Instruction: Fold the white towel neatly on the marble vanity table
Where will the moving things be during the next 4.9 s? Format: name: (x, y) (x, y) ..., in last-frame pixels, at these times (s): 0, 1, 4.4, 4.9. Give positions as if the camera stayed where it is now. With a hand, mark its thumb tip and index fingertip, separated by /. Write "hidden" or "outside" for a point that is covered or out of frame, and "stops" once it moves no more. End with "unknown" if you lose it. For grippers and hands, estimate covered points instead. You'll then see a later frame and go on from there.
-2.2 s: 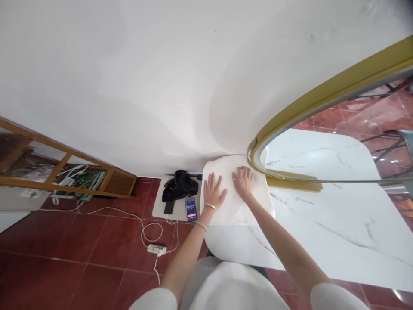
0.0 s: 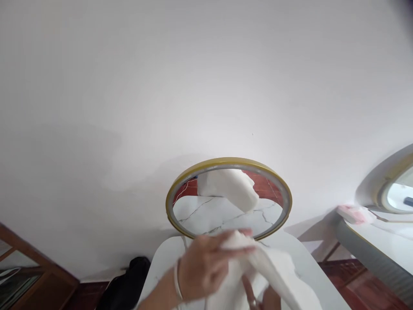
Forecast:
white towel: (258, 276) (241, 194) (235, 212) (266, 211)
left hand: (228, 260)/(258, 251) (266, 169)/(264, 165) (219, 223)/(223, 215) (256, 217)/(259, 210)
right hand: (242, 289)/(249, 252) (278, 181)/(280, 173) unknown

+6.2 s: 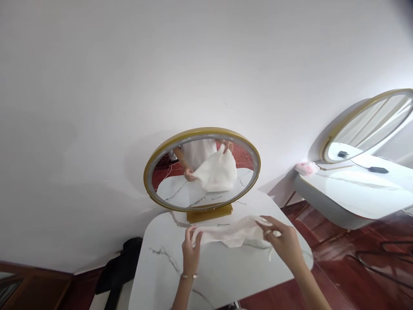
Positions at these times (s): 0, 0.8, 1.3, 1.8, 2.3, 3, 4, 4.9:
white towel: (232, 233) (234, 258) (238, 259) (261, 243) (288, 273) (269, 250) (254, 225) (259, 220)
left hand: (201, 231)/(197, 228) (189, 227)/(187, 228) (201, 232)/(200, 237) (205, 215)/(203, 220) (229, 279)/(229, 300) (232, 220)/(231, 219) (236, 200)/(232, 203) (248, 208)/(247, 199)
right hand: (263, 227)/(257, 222) (270, 239)/(266, 239) (283, 253)/(286, 255) (302, 209)/(298, 210) unknown

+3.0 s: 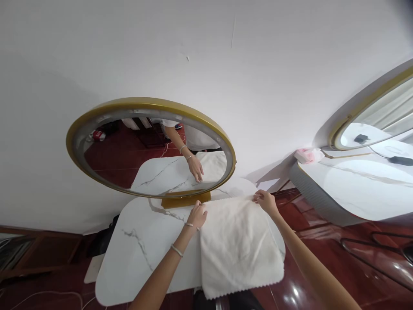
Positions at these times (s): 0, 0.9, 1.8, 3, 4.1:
white towel: (239, 244) (232, 214) (238, 210) (244, 221) (232, 241)
left hand: (206, 211)/(207, 208) (218, 188)/(215, 190) (228, 197)/(229, 188) (235, 239)/(232, 224) (213, 221)/(209, 206)
right hand: (256, 196)/(255, 198) (227, 187)/(228, 180) (243, 187)/(244, 181) (254, 234)/(255, 218) (234, 218)/(236, 204)

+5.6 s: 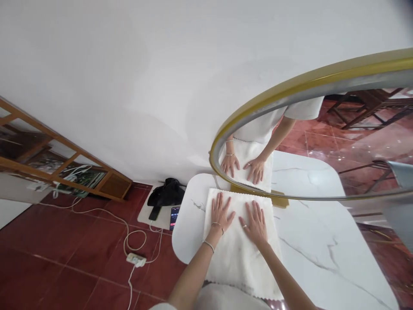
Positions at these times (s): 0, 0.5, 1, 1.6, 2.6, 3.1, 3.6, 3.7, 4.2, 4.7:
white towel: (240, 241) (215, 214) (210, 219) (212, 203) (237, 244) (239, 236) (230, 235) (241, 238) (263, 240) (408, 275)
left hand: (233, 213)/(230, 197) (211, 190)/(210, 178) (204, 203)/(200, 191) (203, 192)/(199, 182) (225, 239)/(222, 222) (228, 224)/(226, 209) (216, 223)/(213, 209) (226, 225)/(223, 211) (241, 207)/(243, 204) outside
right hand: (241, 218)/(248, 204) (216, 190)/(222, 179) (214, 196)/(210, 186) (206, 181)/(209, 173) (230, 258)/(228, 240) (231, 239)/(232, 224) (222, 240)/(220, 224) (232, 242)/(231, 226) (254, 248)/(256, 232) (310, 232)/(335, 211)

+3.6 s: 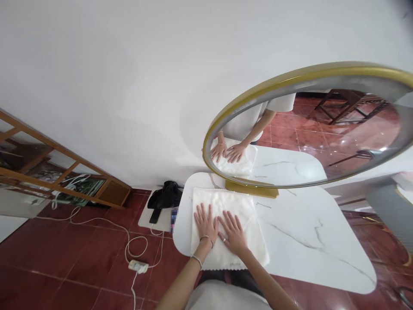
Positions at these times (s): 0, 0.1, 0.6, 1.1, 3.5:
white towel: (227, 227) (237, 229) (258, 229) (356, 228) (242, 151)
left hand: (214, 217)/(210, 205) (224, 219)/(220, 206) (236, 201)/(238, 199) (345, 225)/(405, 223) (222, 149)/(218, 134)
right hand: (221, 232)/(218, 217) (230, 234)/(228, 219) (251, 238)/(252, 223) (291, 211)/(308, 190) unknown

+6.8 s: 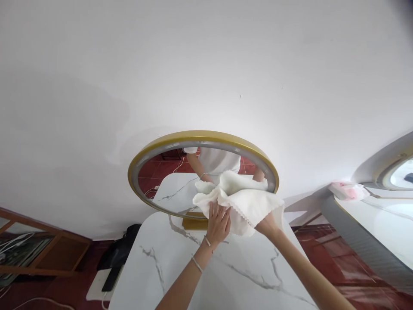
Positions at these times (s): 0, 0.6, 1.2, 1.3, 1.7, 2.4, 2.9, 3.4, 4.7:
white towel: (242, 208) (234, 222) (236, 267) (230, 278) (227, 302) (238, 288) outside (279, 291) (264, 243)
left hand: (228, 216)/(232, 208) (206, 218)/(193, 212) (181, 245)/(179, 245) (181, 251)/(178, 252) (179, 275)/(173, 281) (164, 281)/(169, 286) outside (234, 236)/(237, 232) (254, 219)/(249, 210)
right hand: (247, 212)/(241, 201) (264, 230)/(262, 218) (281, 265)/(286, 263) (274, 270)/(273, 266) (269, 294)/(268, 289) (340, 301)/(338, 273) outside (293, 229)/(295, 231) (262, 216)/(261, 208)

